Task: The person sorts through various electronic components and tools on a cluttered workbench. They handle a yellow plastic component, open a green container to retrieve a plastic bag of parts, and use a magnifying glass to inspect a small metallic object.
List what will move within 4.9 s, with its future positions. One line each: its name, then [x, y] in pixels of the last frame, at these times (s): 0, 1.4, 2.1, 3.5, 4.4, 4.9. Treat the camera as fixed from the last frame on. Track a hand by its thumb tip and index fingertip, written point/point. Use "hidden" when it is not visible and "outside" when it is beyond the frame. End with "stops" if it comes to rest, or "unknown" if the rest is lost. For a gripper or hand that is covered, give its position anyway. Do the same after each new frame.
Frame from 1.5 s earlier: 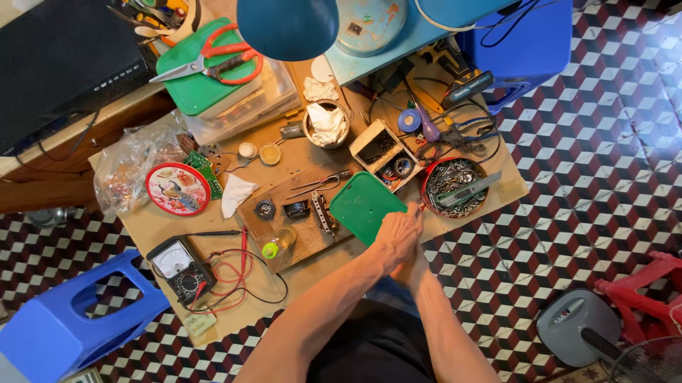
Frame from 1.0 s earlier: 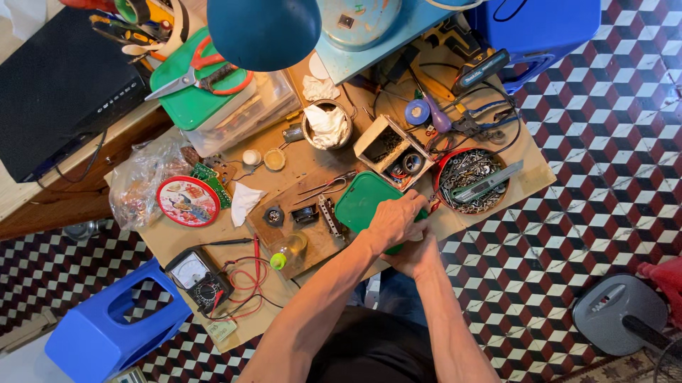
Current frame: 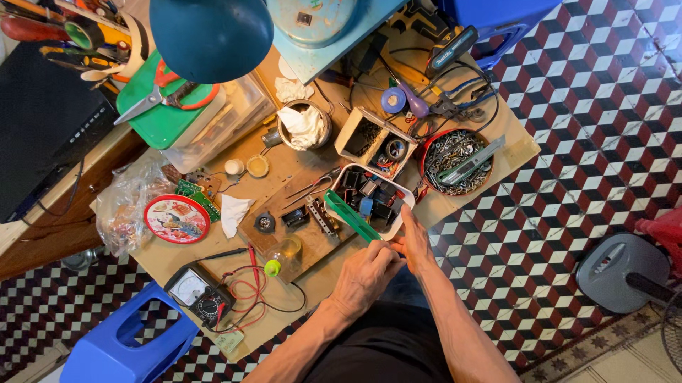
white plastic container: [372, 201] [371, 210] [380, 218] [430, 145] outside outside
green plastic lid: [353, 217] [370, 209] [379, 215] [437, 139] outside outside
left hand: [403, 265]/[393, 260] [334, 195]/[327, 181] [341, 196]/[342, 190] [434, 168]/[427, 151] [318, 196]/[328, 186] [190, 160]/[192, 160]
right hand: [408, 210]/[396, 211] [395, 217]/[397, 226] [402, 220]/[399, 216] [511, 125]/[469, 123] outside [223, 122]/[207, 102]

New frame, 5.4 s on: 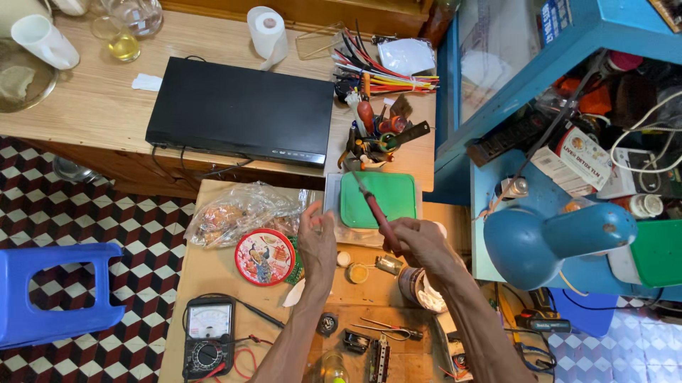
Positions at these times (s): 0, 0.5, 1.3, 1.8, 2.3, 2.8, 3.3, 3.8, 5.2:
red-handled scissors: [378, 216] [413, 82] [395, 91] [401, 109] [401, 109] hidden hidden hidden hidden
white plastic container: [377, 209] [377, 209] [377, 209] [377, 209] [375, 206] outside outside outside outside
green plastic lid: [377, 200] [377, 200] [377, 200] [377, 200] [375, 201] outside outside outside outside
left hand: [331, 214]/[317, 206] [342, 224]/[331, 217] [352, 203]/[344, 195] [338, 190]/[340, 189] [357, 193]/[347, 179] outside outside [336, 372]/[343, 367] outside
right hand: [391, 227]/[388, 234] [428, 78]/[441, 65] [388, 95]/[392, 89] [432, 213]/[428, 213] [403, 217]/[404, 200] outside [447, 382]/[446, 372] [415, 354]/[426, 348] outside

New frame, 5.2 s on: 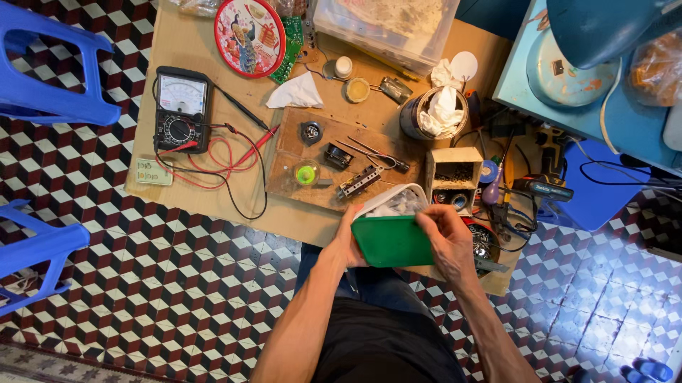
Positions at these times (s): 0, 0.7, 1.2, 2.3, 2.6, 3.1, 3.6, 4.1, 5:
green plastic lid: [396, 240] [486, 201] [503, 146] stops
thin plastic bag of parts: [396, 202] [393, 215] [391, 215] [405, 217] [398, 220] [398, 224] [446, 242] [496, 233] [421, 233]
left hand: [358, 204]/[386, 222] [352, 218]/[368, 221] [357, 235]/[361, 232] [383, 235]/[367, 220] [382, 226]/[378, 212] [375, 226]/[380, 217] [377, 242]/[384, 236] [366, 244]/[368, 235] [392, 236]/[394, 219]
right hand: [418, 217]/[418, 215] [544, 215]/[543, 214] [461, 217]/[466, 206] [433, 222]/[428, 214] [422, 234]/[418, 227] [420, 240]/[419, 229] [477, 256]/[478, 247] [527, 257]/[527, 242] [454, 237]/[452, 244]

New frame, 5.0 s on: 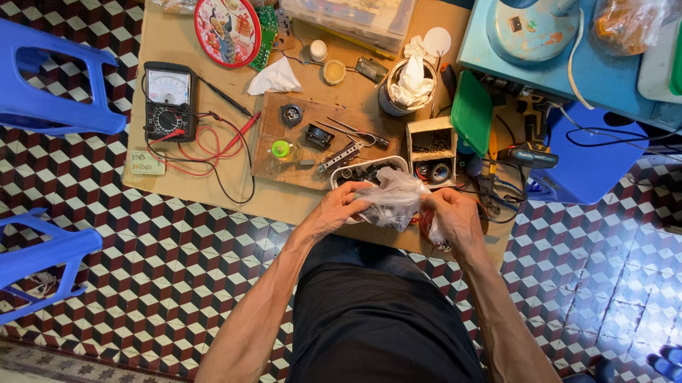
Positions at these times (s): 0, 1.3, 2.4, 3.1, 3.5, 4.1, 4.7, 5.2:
thin plastic bag of parts: [394, 199] [377, 185] [387, 189] [383, 193] [376, 195] [389, 185] [391, 192] [382, 182]
left hand: [365, 203]/[370, 189] [375, 201]/[375, 192] [353, 198]/[349, 189] [366, 237]/[362, 222] [359, 224]/[365, 214] [349, 220]/[353, 212] [367, 197]/[372, 184] [360, 206]/[361, 145]
right hand: [426, 200]/[426, 209] [390, 203]/[391, 179] [427, 182]/[423, 181] [455, 156]/[446, 160] [399, 179]/[400, 169] [415, 184]/[411, 152] [412, 187]/[408, 180] [381, 179]/[377, 165]

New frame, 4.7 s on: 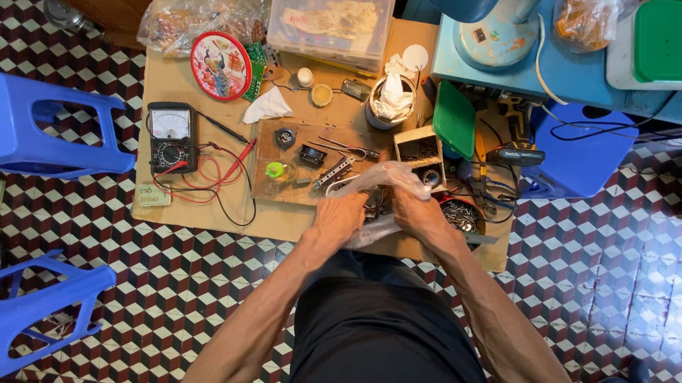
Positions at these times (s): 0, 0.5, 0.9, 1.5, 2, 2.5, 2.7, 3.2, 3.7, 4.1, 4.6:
tangled clump of small brass springs: hidden hidden hidden hidden hidden hidden hidden [396, 178] [373, 123] [364, 89] [366, 80]
left hand: [358, 210]/[361, 198] [351, 220]/[343, 162] [354, 198]/[350, 182] [355, 213]/[364, 219] [359, 215]/[355, 213] [368, 246]/[353, 188] [374, 225]/[353, 166] [361, 175]/[368, 161] [362, 117]/[367, 110] [355, 81]/[359, 73] [360, 73]/[363, 69]
right hand: [399, 195]/[395, 190] [371, 193]/[365, 179] [377, 197]/[380, 203] [369, 199]/[370, 203] [401, 189]/[394, 182] [389, 188]/[377, 173] [391, 189]/[379, 168] [408, 192]/[402, 163] [407, 137]/[415, 132] [416, 101]/[422, 91] [388, 93]/[388, 89]

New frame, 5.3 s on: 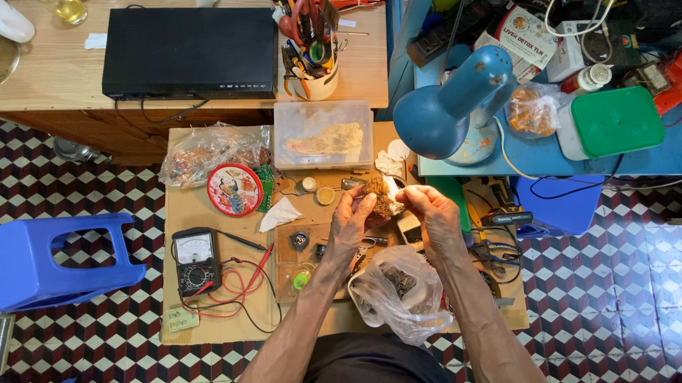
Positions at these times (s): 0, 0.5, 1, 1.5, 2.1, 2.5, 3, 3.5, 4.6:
tangled clump of small brass springs: [376, 198] [372, 196] [378, 194] [379, 193] [361, 193] [342, 192] [344, 205] [387, 242] [331, 248]
left hand: [370, 196]/[370, 188] [366, 194]/[367, 185] [384, 203]/[375, 186] [376, 200]/[376, 186] [363, 199]/[360, 191] [347, 194]/[338, 183] [356, 213]/[352, 197] [406, 243]/[397, 225] [327, 234]/[337, 230]
right hand: [412, 192]/[406, 192] [392, 203]/[387, 205] [397, 202]/[393, 203] [406, 205]/[398, 199] [400, 206]/[396, 206] [420, 196]/[416, 205] [389, 204]/[383, 207] [415, 235]/[412, 233] [354, 261]/[352, 260]

